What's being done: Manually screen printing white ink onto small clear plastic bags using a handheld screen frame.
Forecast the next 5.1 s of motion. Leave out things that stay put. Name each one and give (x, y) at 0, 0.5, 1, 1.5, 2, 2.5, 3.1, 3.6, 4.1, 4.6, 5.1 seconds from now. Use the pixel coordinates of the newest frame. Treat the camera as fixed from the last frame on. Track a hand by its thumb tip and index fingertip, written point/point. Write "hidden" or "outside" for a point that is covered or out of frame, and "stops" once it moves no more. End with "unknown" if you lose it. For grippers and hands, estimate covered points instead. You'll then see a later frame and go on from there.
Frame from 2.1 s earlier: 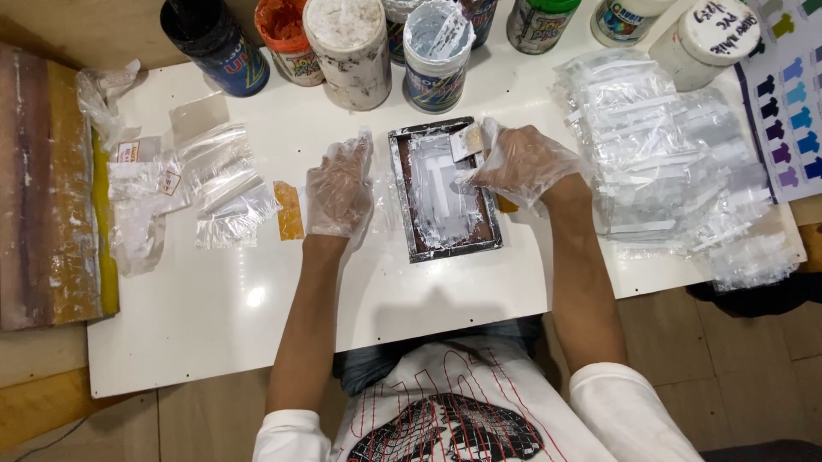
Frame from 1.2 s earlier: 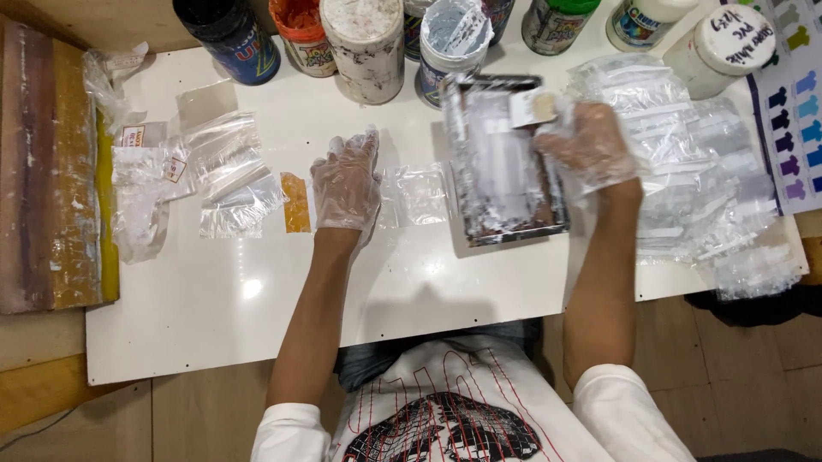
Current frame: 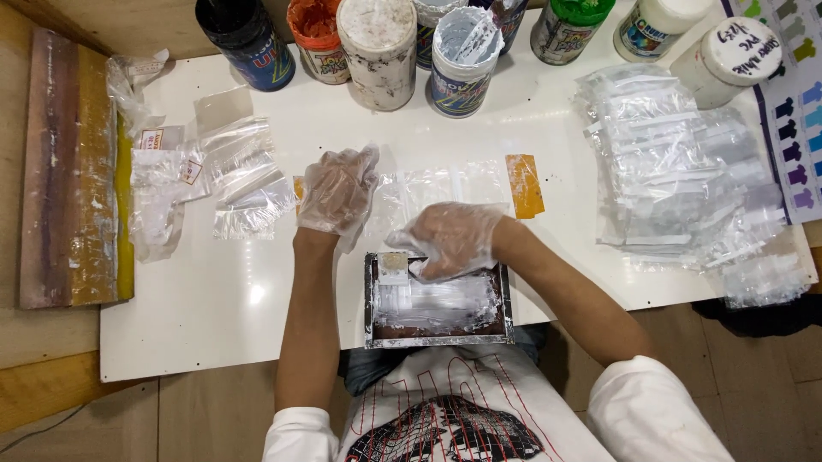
strip of clear bags with white print: (417, 194) (417, 198) (415, 199) (407, 186) (448, 200) (500, 152) (630, 135) (646, 152) stops
left hand: (372, 164)/(372, 141) (373, 182)/(373, 179) (378, 187)/(377, 187) (376, 154)/(374, 160) (430, 154)/(435, 168) (495, 191)/(482, 157) (631, 182)/(607, 127) (664, 190)/(626, 145) (630, 158)/(607, 160) (418, 127)/(402, 144) (219, 131)/(218, 139)
right hand: (418, 271)/(419, 257) (452, 170)/(435, 156) (464, 154)/(457, 164) (461, 191)/(444, 198) (469, 133)/(416, 157) (571, 99)/(514, 101) (672, 70)/(666, 33) (714, 58)/(736, 50) (648, 57)/(648, 12) (446, 67)/(439, 73) (279, 118)/(265, 117)

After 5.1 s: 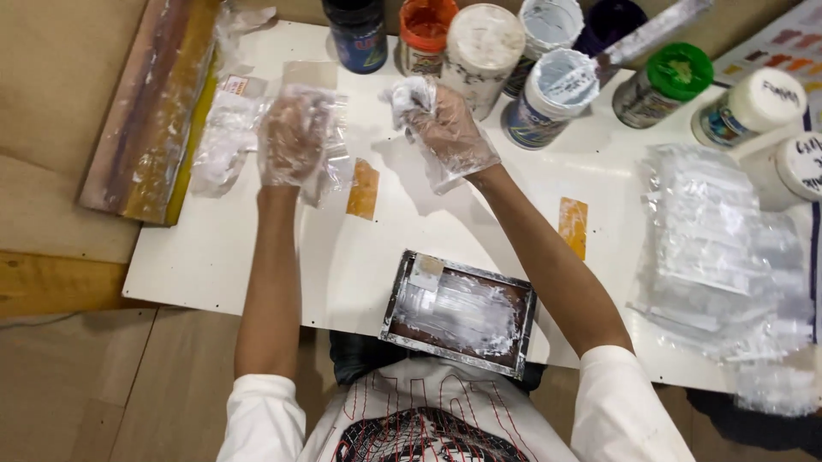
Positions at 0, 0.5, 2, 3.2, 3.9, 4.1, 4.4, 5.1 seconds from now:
strip of unprinted clear bags: (321, 139) (324, 131) (346, 115) (406, 157) (436, 177) (438, 177) (449, 185) (456, 192)
left hand: (330, 101)/(324, 107) (309, 129)/(297, 114) (256, 121)/(278, 101) (369, 124)/(345, 95) (389, 147)/(388, 148) (392, 150)/(388, 153) (394, 155)/(392, 145) (394, 175)/(387, 151)
right hand: (394, 104)/(381, 100) (353, 129)/(351, 123) (385, 75)/(377, 66) (451, 168)/(445, 153) (487, 169)/(482, 161) (501, 171)/(493, 162) (533, 191)/(519, 177) (525, 199)/(527, 181)

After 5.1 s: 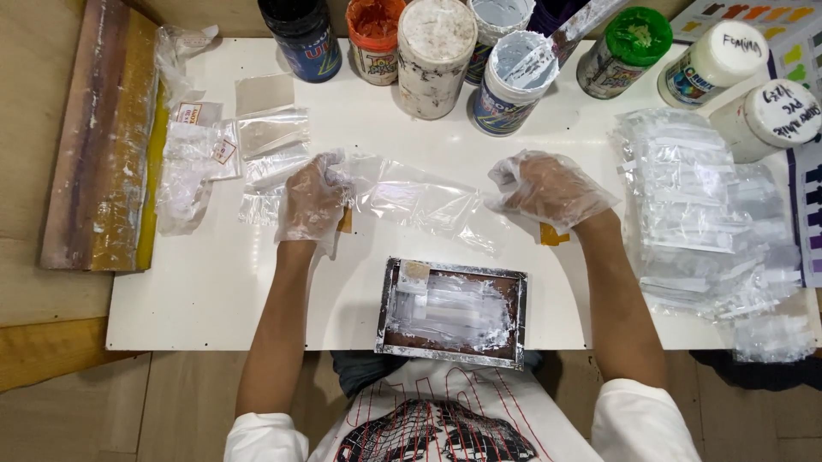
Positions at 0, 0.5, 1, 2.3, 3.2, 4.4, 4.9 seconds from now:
strip of unprinted clear bags: (424, 203) (439, 209) (444, 208) (445, 210) (451, 199) stops
left hand: (356, 194)/(346, 168) (359, 208)/(361, 191) (362, 220)/(351, 176) (366, 204)/(348, 158) stops
right hand: (495, 204)/(494, 182) (511, 200)/(520, 158) (526, 189)/(536, 135) (518, 199)/(529, 146) (559, 167)/(564, 156) (549, 173)/(551, 141) (554, 152)/(561, 155)

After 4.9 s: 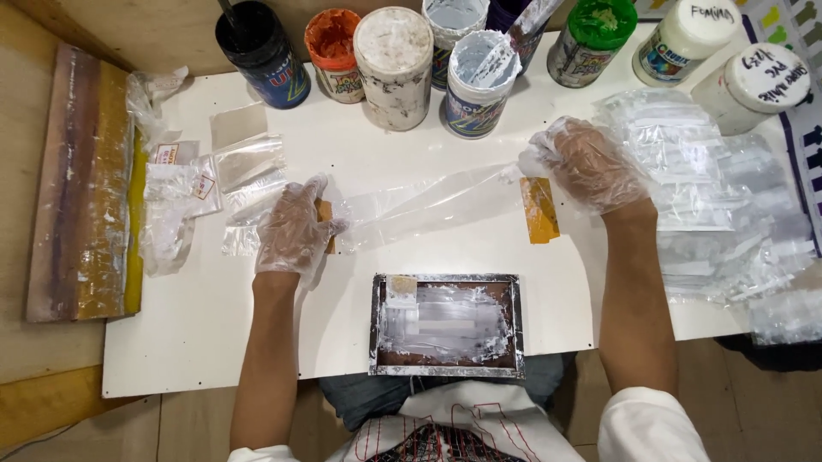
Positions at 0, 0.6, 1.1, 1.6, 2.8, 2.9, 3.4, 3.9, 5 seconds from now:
left hand: (343, 223)/(324, 184) (344, 222)/(324, 184) (346, 222)/(341, 201) (346, 201)/(341, 195) (333, 199)/(340, 180) (336, 203)/(341, 181) (354, 215)/(343, 178) (346, 209)/(334, 180) (302, 193)/(314, 187)
right hand: (530, 148)/(538, 151) (527, 165)/(536, 137) (498, 191)/(505, 178) (500, 181)/(499, 153) (521, 185)/(515, 186) (523, 178)/(521, 185) (513, 183)/(516, 165) (529, 175)/(526, 153) (538, 166)/(545, 162)

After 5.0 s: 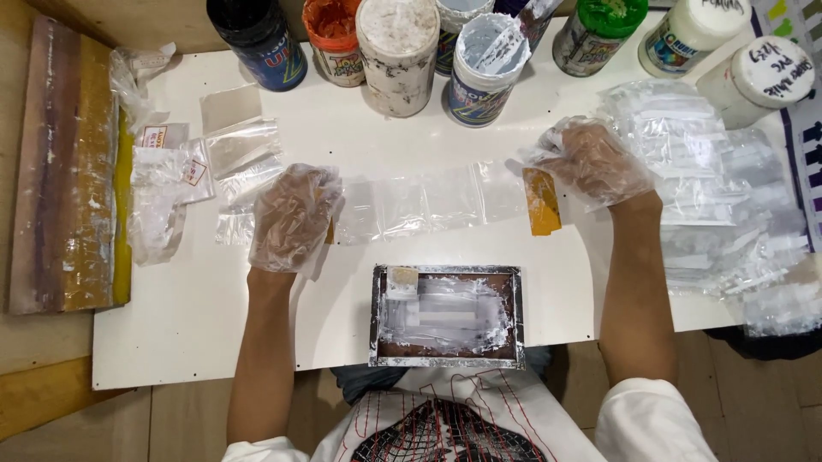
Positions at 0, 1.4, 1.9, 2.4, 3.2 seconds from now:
left hand: (303, 183)/(316, 176) (344, 214)/(327, 179) (283, 189)/(304, 179) (361, 110)/(365, 113) (388, 134)/(391, 135)
right hand: (544, 158)/(550, 155) (518, 191)/(529, 144) (542, 125)/(537, 145) (478, 77)/(450, 110) (431, 105)/(423, 91)

